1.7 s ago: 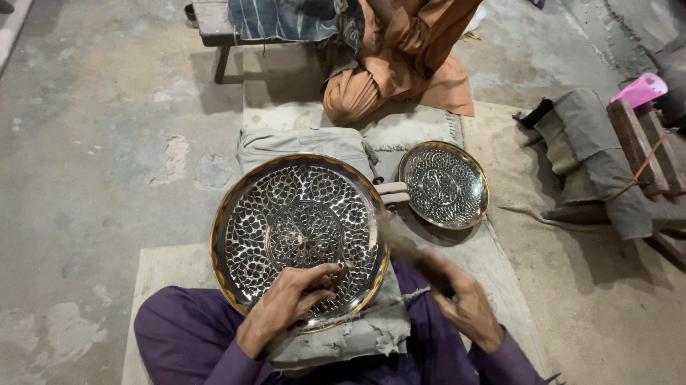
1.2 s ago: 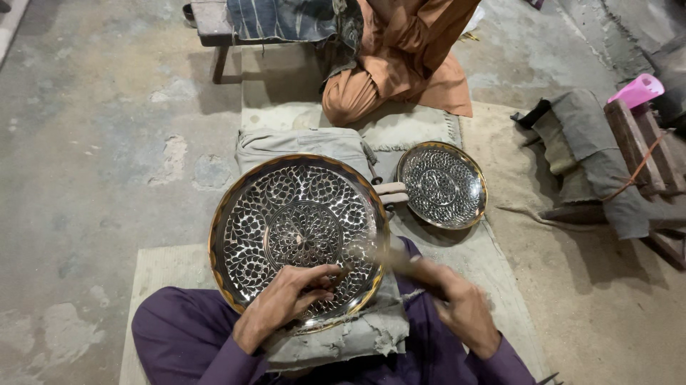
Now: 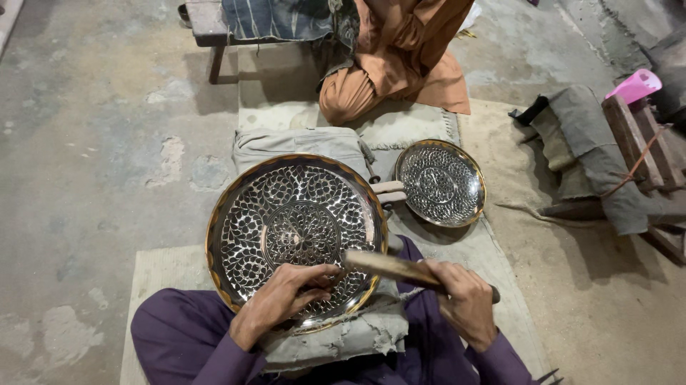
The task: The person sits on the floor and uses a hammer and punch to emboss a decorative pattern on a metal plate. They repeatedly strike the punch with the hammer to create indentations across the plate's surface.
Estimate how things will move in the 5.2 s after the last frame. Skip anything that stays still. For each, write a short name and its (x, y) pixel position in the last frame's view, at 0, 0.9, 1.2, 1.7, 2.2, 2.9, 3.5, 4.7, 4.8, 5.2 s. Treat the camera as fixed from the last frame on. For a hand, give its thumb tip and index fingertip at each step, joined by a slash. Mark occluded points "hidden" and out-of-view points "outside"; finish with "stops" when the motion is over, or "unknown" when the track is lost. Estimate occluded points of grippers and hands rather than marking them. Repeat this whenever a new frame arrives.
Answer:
wooden stick hammer: (416, 275) (420, 264) (416, 266) (435, 257) (412, 267) (419, 272) (429, 254) (414, 277) (411, 274) (445, 252)
right hand: (435, 280)/(428, 261) (439, 294)/(431, 261) (439, 297)/(430, 260) (418, 289)/(421, 269) (430, 293)/(430, 265) (420, 291)/(419, 263) (420, 282)/(425, 266) (433, 297)/(423, 267) (437, 289)/(427, 268) (426, 283)/(430, 263)

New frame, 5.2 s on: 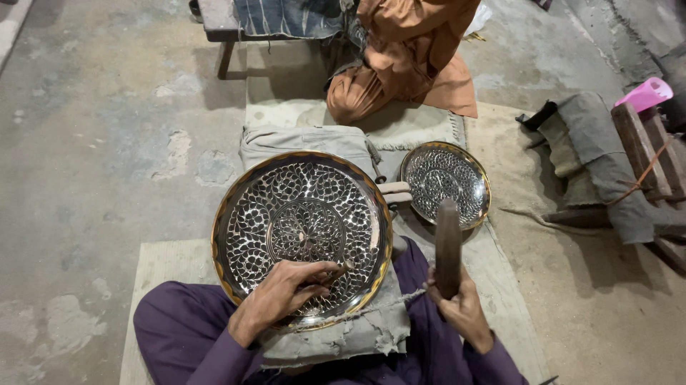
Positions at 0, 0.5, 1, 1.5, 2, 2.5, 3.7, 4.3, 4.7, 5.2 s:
wooden stick hammer: (448, 255) (431, 265) (417, 277) (414, 279) (418, 277) (441, 263) (411, 280) (413, 279) (425, 269) (414, 277)
right hand: (427, 285)/(432, 266) (447, 288)/(443, 260) (442, 288)/(433, 264) (434, 286)/(427, 270) (434, 298)/(424, 269) (423, 288)/(425, 270) (435, 289)/(425, 271) (434, 287)/(428, 270) (439, 295)/(431, 266) (441, 297)/(431, 269)

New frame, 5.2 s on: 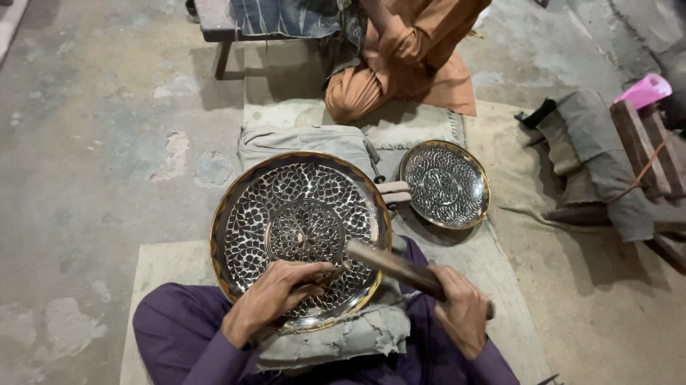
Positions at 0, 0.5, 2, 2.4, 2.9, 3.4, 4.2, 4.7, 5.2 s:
wooden stick hammer: (414, 276) (413, 282) (410, 249) (385, 266) (414, 262) (412, 254) (415, 264) (426, 251) (423, 257)
right hand: (441, 295)/(430, 268) (440, 300)/(430, 271) (417, 286)/(419, 243) (425, 284)/(406, 253) (412, 289)/(417, 249) (409, 287)/(414, 254) (408, 291)/(414, 265) (412, 287)/(414, 270) (412, 292)/(412, 278)

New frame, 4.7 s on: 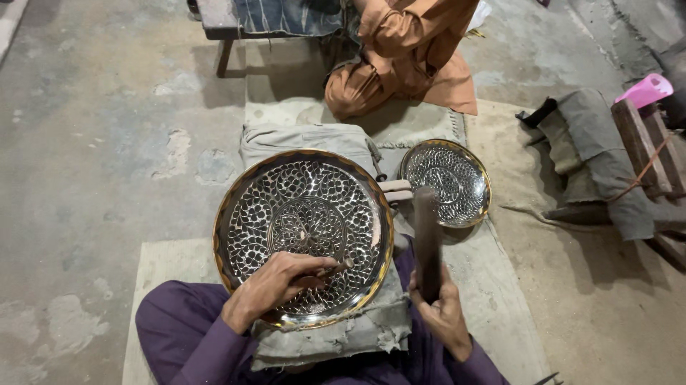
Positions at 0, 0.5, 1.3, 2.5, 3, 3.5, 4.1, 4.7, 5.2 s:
wooden stick hammer: (428, 249) (424, 256) (473, 270) (419, 243) (384, 257) (375, 263) (378, 259) (380, 264) (388, 267)
right hand: (413, 285)/(415, 268) (413, 291)/(413, 276) (386, 312)/(393, 294) (407, 290)/(412, 277) (412, 295)/(409, 270) (410, 298)/(406, 277) (420, 298)/(408, 275) (422, 297)/(415, 272) (405, 303)/(405, 284)

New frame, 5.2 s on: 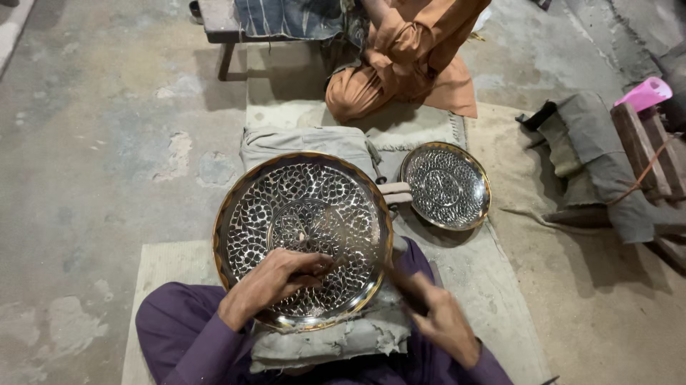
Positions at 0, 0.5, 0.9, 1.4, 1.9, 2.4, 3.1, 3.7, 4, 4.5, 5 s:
wooden stick hammer: (388, 269) (404, 256) (422, 250) (395, 250) (380, 254) (439, 248) (387, 259) (385, 256) (390, 254) (406, 254) (400, 257)
small metal punch: (332, 264) (335, 264) (336, 264) (327, 266) (335, 263) (325, 251) (331, 259) stops
left hand: (321, 284)/(335, 259) (319, 284)/(332, 256) (321, 283)/(334, 258) (320, 280)/(333, 254) (320, 280)/(334, 255) (316, 274)/(328, 245) (318, 277)/(336, 254) stops
right hand: (405, 306)/(405, 286) (410, 293)/(414, 272) (410, 292)/(419, 284) (420, 294)/(423, 273) (413, 300)/(413, 276) (400, 302)/(412, 276) (408, 281)/(409, 260) (418, 289)/(410, 263) (418, 291)/(413, 261) (410, 281)/(416, 256) (418, 293)/(415, 264)

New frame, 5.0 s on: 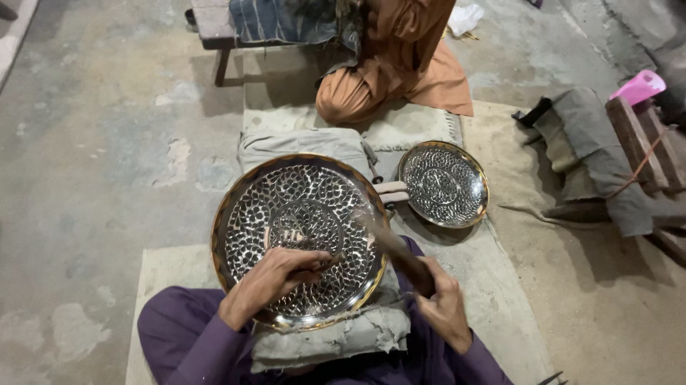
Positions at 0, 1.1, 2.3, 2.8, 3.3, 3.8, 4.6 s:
wooden stick hammer: (400, 257) (450, 263) (411, 263) (401, 261) (417, 255) (399, 263) (404, 267)
right hand: (418, 292)/(415, 263) (388, 300)/(395, 282) (416, 277)/(408, 239) (426, 279)/(408, 245) (426, 279)/(421, 240) (421, 283)/(413, 248) (430, 292)/(421, 256)

